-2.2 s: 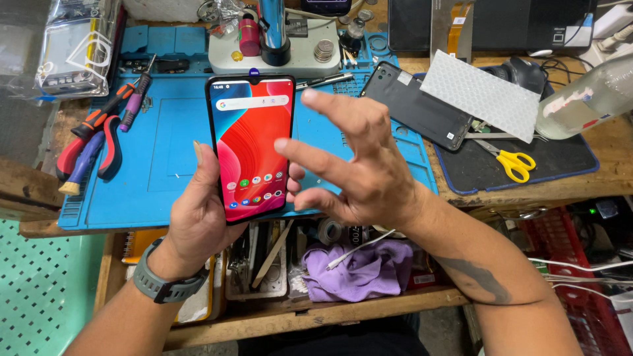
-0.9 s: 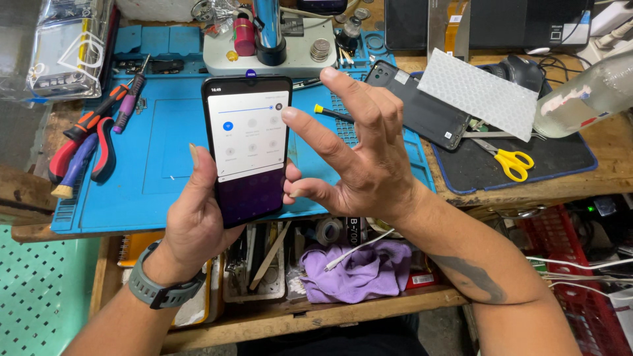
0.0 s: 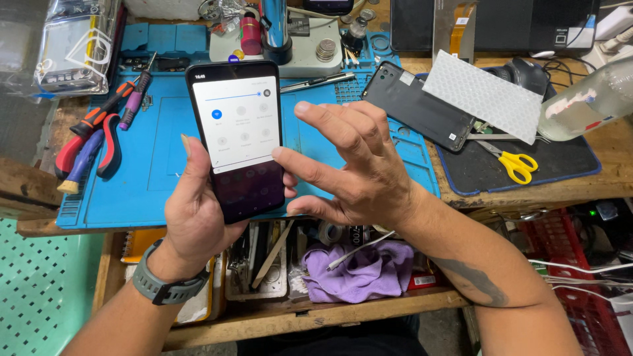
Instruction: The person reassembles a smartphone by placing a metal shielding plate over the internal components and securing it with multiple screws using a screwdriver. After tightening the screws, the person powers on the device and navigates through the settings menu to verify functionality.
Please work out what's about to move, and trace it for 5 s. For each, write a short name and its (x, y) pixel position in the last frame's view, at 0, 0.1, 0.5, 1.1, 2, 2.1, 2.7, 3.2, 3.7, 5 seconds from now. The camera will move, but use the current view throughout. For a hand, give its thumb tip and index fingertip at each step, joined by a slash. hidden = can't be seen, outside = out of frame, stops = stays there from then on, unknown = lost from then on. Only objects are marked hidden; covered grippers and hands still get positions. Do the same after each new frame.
black smartphone with lit screen: (239, 141) (238, 141) (238, 141) (236, 141) (226, 138) (229, 139) (233, 142) (240, 143) (238, 140) (249, 147)
left hand: (184, 140)/(270, 143) (184, 139)/(268, 141) (183, 139)/(270, 140) (179, 139)/(267, 136) (169, 141)/(256, 127) (173, 143)/(257, 127) (181, 147)/(261, 132) (188, 148)/(258, 132) (186, 146)/(259, 132) (197, 148)/(271, 137)
right hand: (284, 218)/(275, 155) (285, 216)/(275, 153) (288, 220)/(288, 159) (285, 226)/(282, 170) (285, 220)/(270, 176) (291, 206)/(269, 179) (286, 206)/(262, 171) (282, 201)/(257, 175) (281, 202)/(259, 165) (282, 190)/(272, 135)

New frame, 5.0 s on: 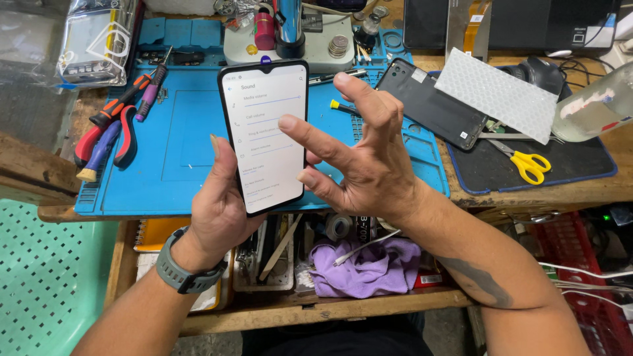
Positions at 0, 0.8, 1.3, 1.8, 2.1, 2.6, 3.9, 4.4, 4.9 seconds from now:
left hand: (215, 137)/(286, 128) (210, 136)/(294, 125) (213, 137)/(290, 126) (211, 136)/(293, 128) (210, 136)/(293, 126) (215, 139)/(292, 129) (214, 136)/(296, 130) (220, 140)/(286, 124) (214, 138)/(299, 132)
right hand: (296, 180)/(289, 126) (309, 173)/(318, 113) (300, 187)/(294, 135) (311, 175)/(316, 122) (311, 176)/(318, 119) (300, 172)/(302, 106) (312, 186)/(320, 117) (282, 201)/(266, 134) (327, 172)/(333, 105)

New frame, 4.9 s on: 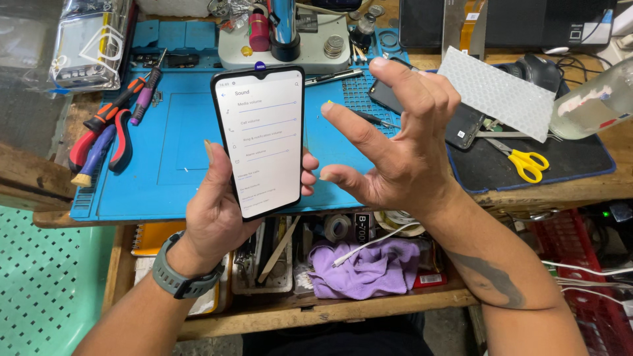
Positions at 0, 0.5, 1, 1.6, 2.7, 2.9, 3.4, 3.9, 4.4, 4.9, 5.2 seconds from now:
black smartphone with lit screen: (261, 142) (257, 141) (258, 141) (260, 140) (248, 134) (240, 133) (240, 135) (242, 136) (254, 141) (261, 143) (247, 139)
left hand: (207, 144)/(294, 136) (203, 143)/(291, 139) (204, 144)/(292, 138) (205, 143)/(293, 135) (193, 140)/(273, 126) (190, 141)/(260, 122) (188, 139)/(272, 125) (189, 141)/(278, 131) (203, 146)/(278, 135) (209, 147)/(276, 133) (194, 141)/(277, 137)
right hand: (323, 176)/(328, 108) (312, 213)/(308, 150) (312, 214)/(308, 152) (308, 205)/(304, 131) (294, 237)/(276, 178) (288, 242)/(279, 185) (290, 257)/(292, 208) (294, 261)/(300, 212) (291, 236)/(288, 172) (283, 232)/(276, 164) (296, 243)/(287, 181)

